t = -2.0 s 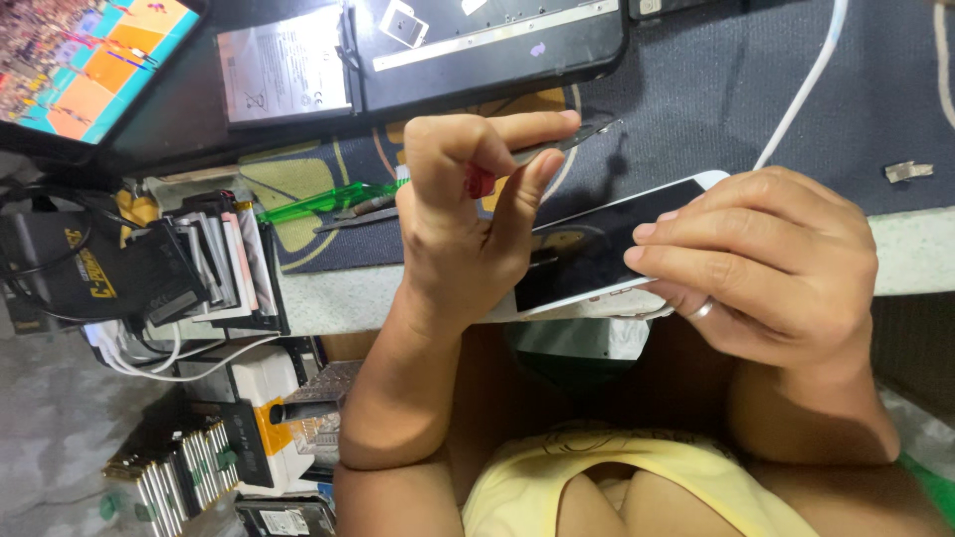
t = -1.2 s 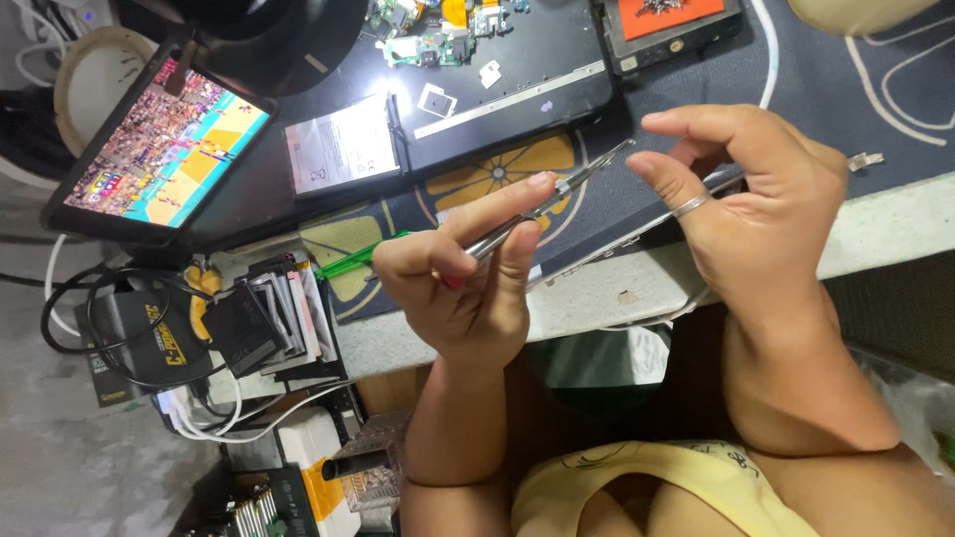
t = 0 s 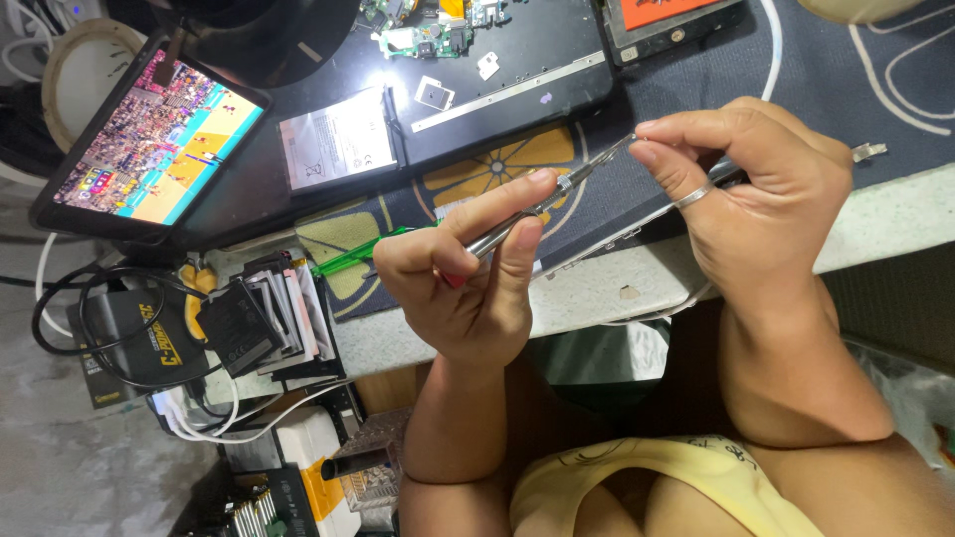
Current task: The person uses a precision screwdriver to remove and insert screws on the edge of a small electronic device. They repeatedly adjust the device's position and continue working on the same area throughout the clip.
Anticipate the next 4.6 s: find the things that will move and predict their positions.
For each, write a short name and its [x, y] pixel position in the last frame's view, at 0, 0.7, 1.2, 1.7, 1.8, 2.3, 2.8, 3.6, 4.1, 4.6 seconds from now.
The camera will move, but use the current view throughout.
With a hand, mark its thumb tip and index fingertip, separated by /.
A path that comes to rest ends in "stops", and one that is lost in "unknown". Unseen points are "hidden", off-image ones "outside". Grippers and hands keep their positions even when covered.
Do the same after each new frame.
precision screwdriver with red cap: [528, 213] [535, 201] [510, 211] [505, 206] [504, 204] [496, 201] [491, 197] [507, 185] [506, 186] [493, 194]
white smartphone with loose screen: [634, 234] [641, 190] [637, 182] [616, 182] [616, 182] [618, 194] [620, 201] [623, 208] [621, 207] [615, 207]
tiny metal part: [634, 136] [630, 115] [621, 102] [605, 104] [600, 103] [572, 120] [580, 109] [609, 113] [604, 118] [591, 110]
left hand: [532, 225]/[461, 248] [533, 221]/[472, 245] [518, 225]/[459, 253] [507, 227]/[446, 254] [505, 227]/[445, 254] [490, 224]/[432, 251] [485, 220]/[429, 243] [498, 201]/[444, 229] [504, 201]/[452, 230] [490, 209]/[427, 224]
right hand: [639, 146]/[659, 134] [648, 103]/[649, 106] [658, 87]/[672, 110] [620, 71]/[651, 123] [616, 75]/[644, 119] [632, 87]/[648, 93] [632, 94]/[639, 77] [607, 128]/[624, 93] [619, 125]/[631, 106] [627, 127]/[632, 109]

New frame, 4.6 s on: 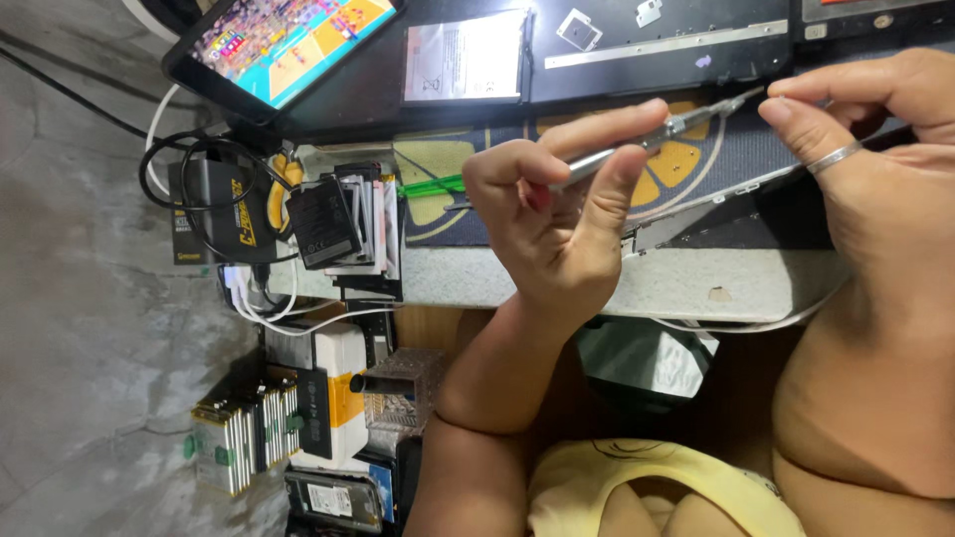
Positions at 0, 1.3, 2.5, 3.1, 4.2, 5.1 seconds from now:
precision screwdriver with red cap: [639, 145] [600, 146] [653, 126] [664, 126] stops
white smartphone with loose screen: [731, 206] [744, 233] stops
tiny metal part: [762, 88] [741, 133] [745, 137] [746, 141] [756, 138] [754, 138]
left hand: [628, 161]/[558, 160] [623, 172]/[471, 126] [684, 147]/[578, 98] [691, 151]/[589, 81] [688, 143]/[574, 90] [688, 146]/[581, 95]
right hand: [777, 124]/[791, 105] [763, 151]/[787, 129] [744, 159]/[772, 130] [744, 161]/[773, 139] [741, 153]/[772, 124] [739, 153]/[773, 128]

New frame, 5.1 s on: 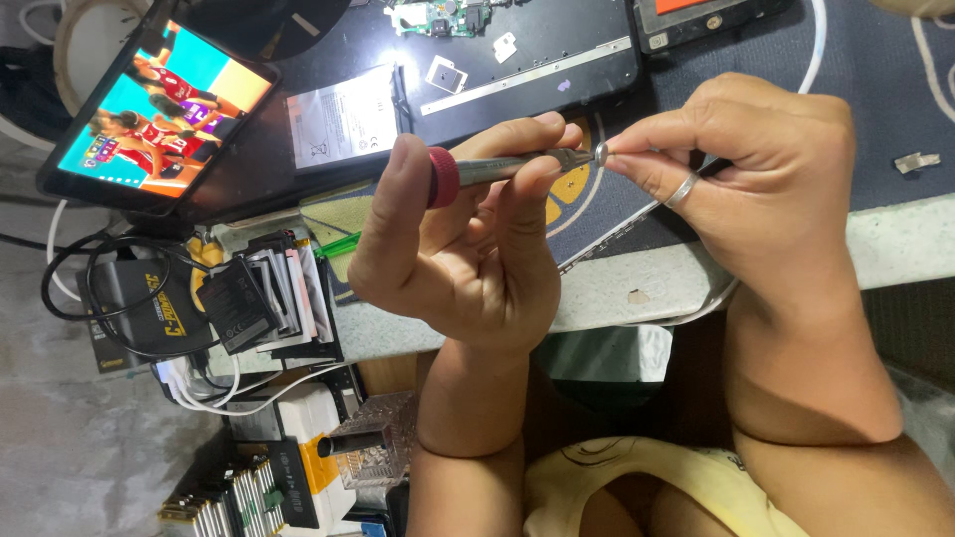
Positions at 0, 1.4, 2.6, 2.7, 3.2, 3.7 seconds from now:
left hand: [536, 176]/[405, 160] [549, 175]/[401, 161] [564, 169]/[413, 156] [564, 169]/[414, 159] [559, 171]/[406, 166] [559, 187]/[414, 186]

